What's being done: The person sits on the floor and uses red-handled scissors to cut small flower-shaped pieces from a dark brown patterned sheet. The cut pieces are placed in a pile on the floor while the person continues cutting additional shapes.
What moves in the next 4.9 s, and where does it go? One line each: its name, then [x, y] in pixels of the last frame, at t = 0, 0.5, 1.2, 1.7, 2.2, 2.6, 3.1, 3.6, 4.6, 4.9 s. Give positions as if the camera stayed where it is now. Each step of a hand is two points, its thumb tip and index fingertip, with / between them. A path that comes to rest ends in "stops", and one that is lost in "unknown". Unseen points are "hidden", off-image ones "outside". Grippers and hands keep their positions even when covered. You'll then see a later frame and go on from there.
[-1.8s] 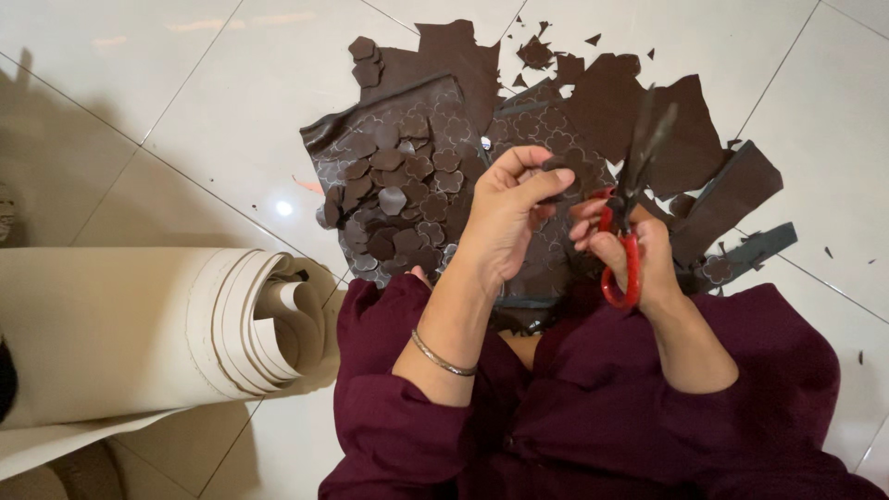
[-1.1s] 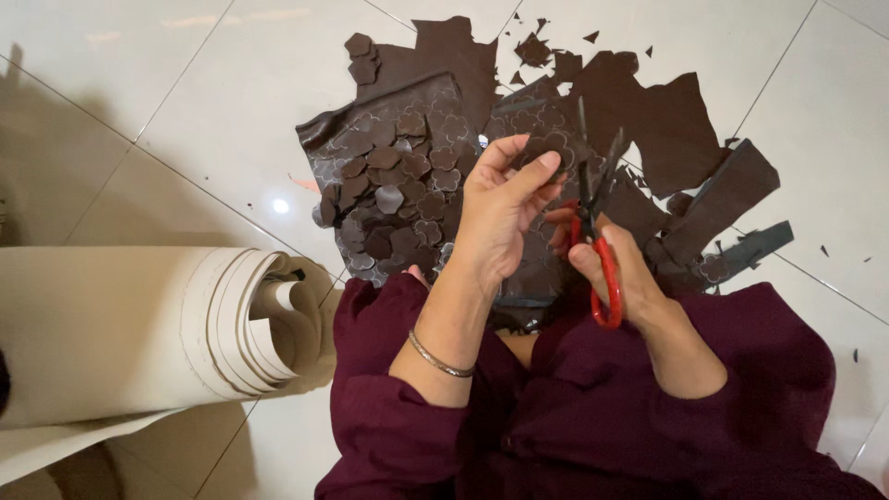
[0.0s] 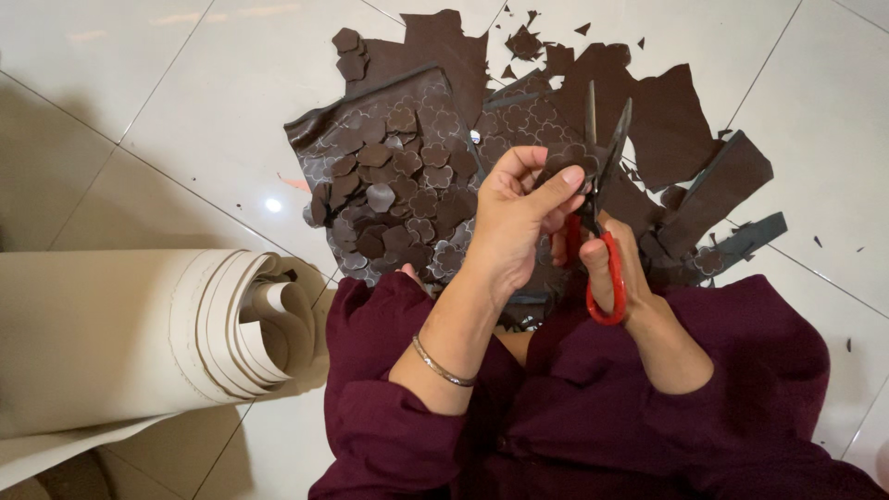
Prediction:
small brown flower-shaped piece: [569, 167] [563, 159] [558, 154] [556, 159] [555, 159] [554, 160] [554, 157] [557, 162] stops
left hand: [572, 170]/[558, 160] [565, 167]/[550, 155] [559, 166]/[543, 146] [558, 172]/[541, 144] [559, 171]/[542, 148] [561, 171]/[539, 152] [558, 169]/[540, 147] [564, 172]/[559, 159] [568, 175]/[559, 148] [570, 174]/[558, 148]
right hand: [598, 248]/[556, 231] [605, 247]/[561, 240] [614, 237]/[580, 250] [626, 246]/[591, 254] [622, 246]/[581, 259] [613, 246]/[577, 259] [621, 239]/[591, 260] [613, 257]/[561, 221] [634, 249]/[579, 247] [632, 251]/[582, 251]

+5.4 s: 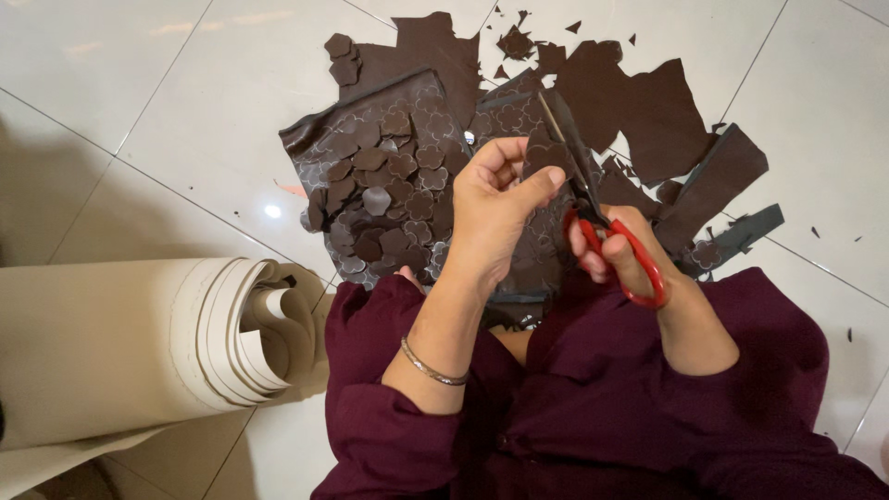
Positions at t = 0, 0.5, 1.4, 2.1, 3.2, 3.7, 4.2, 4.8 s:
red-handled scissors: [586, 206] [596, 202] [596, 204] [602, 208] [616, 199] [644, 177] [617, 197] [609, 214]
small brown flower-shaped piece: [549, 162] [552, 167] [557, 171] [549, 174] [547, 179] [504, 171] [528, 155] [547, 177]
left hand: [557, 173]/[545, 147] [563, 178]/[561, 164] [570, 178]/[551, 193] [557, 183]/[534, 200] [555, 186]/[550, 189] [496, 145]/[507, 153] [528, 175]/[542, 152] [539, 186]/[545, 156]
right hand: [622, 243]/[585, 253] [622, 253]/[567, 223] [628, 249]/[585, 245] [646, 246]/[615, 259] [653, 231]/[608, 248] [671, 190]/[607, 217] [626, 211]/[596, 231] [643, 229]/[601, 257]

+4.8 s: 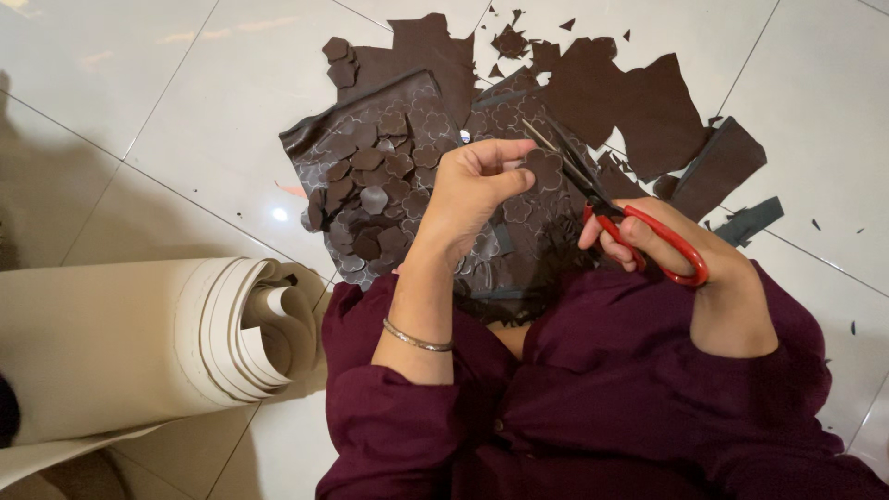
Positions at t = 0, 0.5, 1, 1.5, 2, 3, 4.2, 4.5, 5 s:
red-handled scissors: [597, 203] [600, 204] [627, 171] [649, 164] [665, 153] [692, 145] [662, 148] [644, 153] [656, 152]
brown sheet with flower outlines: hidden hidden [616, 222] [616, 222] [616, 222] [634, 180] [578, 182] [578, 165] [577, 165]
left hand: [528, 177]/[534, 147] [528, 179]/[534, 149] [417, 162]/[411, 155] [527, 200]/[529, 186] [430, 166]/[424, 163] [598, 186]/[600, 177] [561, 174]/[563, 173] [560, 177]/[557, 169] [554, 178]/[557, 186]
right hand: [629, 216]/[592, 246] [642, 216]/[602, 254] [640, 179]/[614, 219] [651, 172]/[629, 212] [665, 160]/[642, 201] [670, 156]/[659, 186] [612, 178]/[618, 183] [600, 186]/[603, 192] [609, 178]/[619, 182]

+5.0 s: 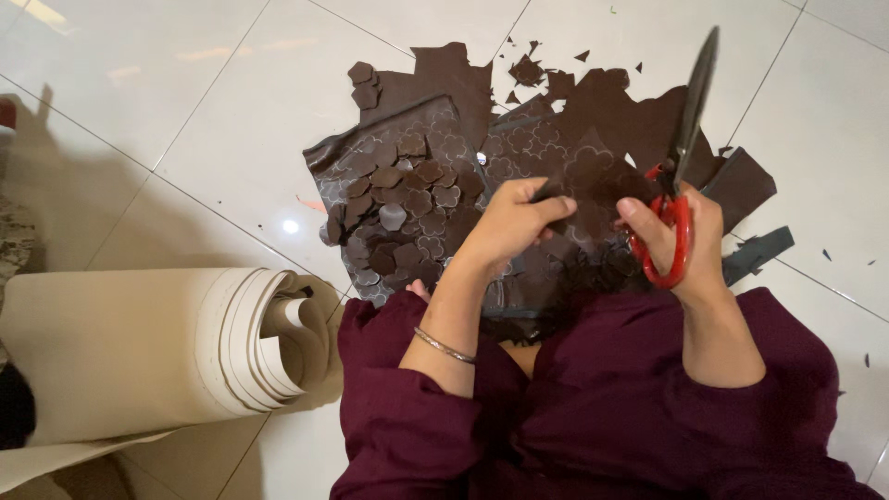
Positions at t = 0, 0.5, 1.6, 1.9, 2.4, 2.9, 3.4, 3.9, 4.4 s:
red-handled scissors: [670, 181] [607, 193] [572, 212] [574, 211] [574, 210] [575, 213] stops
brown sheet with flower outlines: [594, 192] [514, 120] [549, 136] [551, 134] [551, 132] [552, 137] [561, 140] [570, 137] [577, 137]
left hand: [571, 203]/[573, 210] [521, 157]/[509, 129] [549, 174]/[538, 118] [549, 175]/[528, 97] [549, 172]/[530, 102] [553, 179]/[547, 134] [558, 191]/[542, 115] [543, 158]/[528, 108] [552, 166]/[539, 107]
right hand: [624, 204]/[633, 208] [592, 222]/[578, 219] [594, 254]/[554, 242] [604, 254]/[564, 251] [607, 254]/[573, 257] [606, 256]/[572, 256] [605, 255]/[571, 256] [598, 252]/[572, 261] [607, 253]/[574, 261]

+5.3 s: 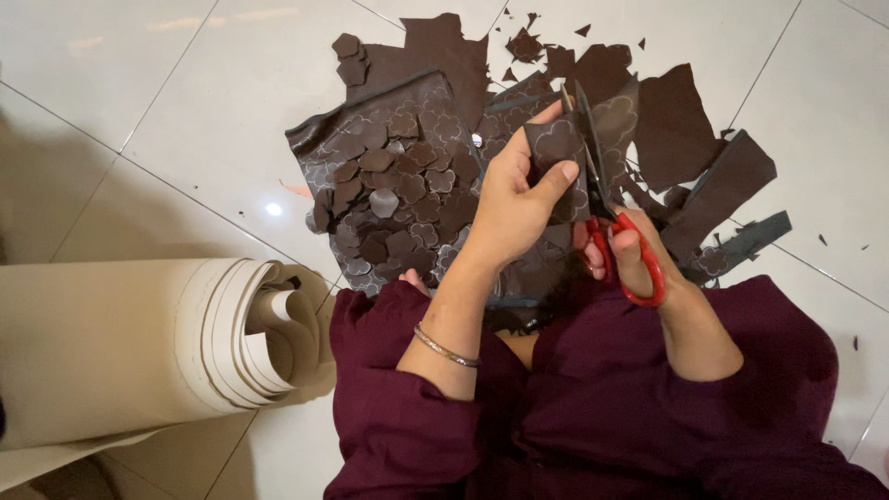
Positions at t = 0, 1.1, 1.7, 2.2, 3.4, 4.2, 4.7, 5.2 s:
red-handled scissors: [599, 203] [613, 179] [665, 162] [584, 192] [581, 202] [583, 201] stops
brown sheet with flower outlines: [614, 132] [545, 221] stops
small brown flower-shaped piece: [554, 144] [557, 153] [554, 158] [502, 136] [535, 150] [534, 146] [530, 145] [520, 147]
brown offcut with one flower outline: hidden hidden hidden [550, 104] [593, 117] [593, 115] [585, 120] [572, 126]
left hand: [574, 167]/[567, 103] [574, 173]/[570, 126] [561, 166]/[565, 162] [520, 136]/[512, 131] [556, 150]/[545, 144] [552, 148]/[543, 141] [545, 150]/[538, 143] [536, 154]/[530, 146]
right hand: [634, 239]/[585, 245] [625, 210]/[599, 233] [631, 186]/[622, 192] [596, 215]/[558, 209] [609, 237]/[563, 240] [606, 236]/[577, 244] [604, 234]/[585, 248] [607, 235]/[595, 255]

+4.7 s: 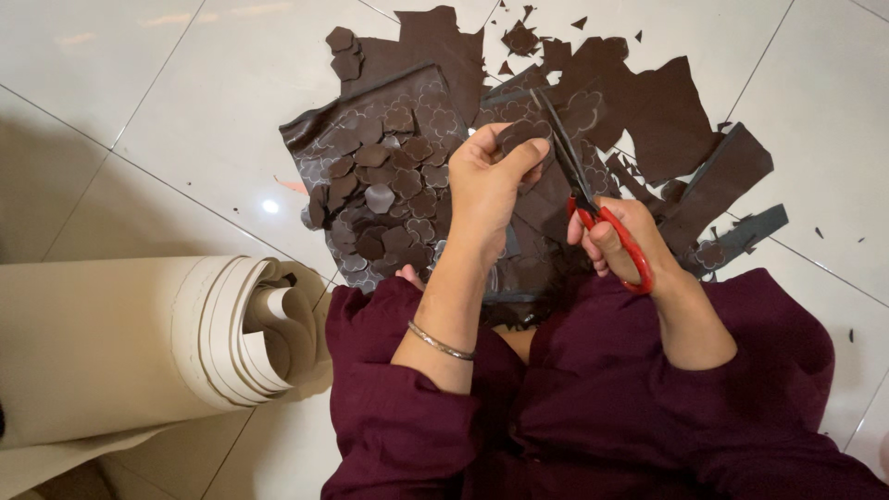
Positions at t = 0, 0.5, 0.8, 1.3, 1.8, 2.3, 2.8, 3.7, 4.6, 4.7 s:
red-handled scissors: [582, 196] [585, 198] [585, 198] [585, 197] [578, 202] [582, 199] [586, 198] [587, 197] [652, 162] [655, 164]
small brown flower-shaped piece: [525, 137] [515, 140] [513, 139] [513, 130] [511, 136] [538, 150] [542, 149] [539, 150] [589, 190] [593, 194]
left hand: [541, 142]/[533, 135] [531, 146]/[526, 138] [527, 146]/[524, 139] [526, 139]/[524, 138] [524, 141]/[519, 142] [554, 155]/[544, 162] [556, 154]/[547, 164] [553, 153]/[547, 160] [583, 195]/[579, 191] [585, 201]/[578, 201]
right hand: [600, 226]/[581, 242] [603, 228]/[592, 249] [600, 227]/[593, 251] [599, 229]/[575, 247] [600, 232]/[560, 248] [611, 233]/[564, 238] [628, 237]/[569, 239] [624, 231]/[592, 253] [606, 196]/[608, 195] [609, 194]/[611, 195]

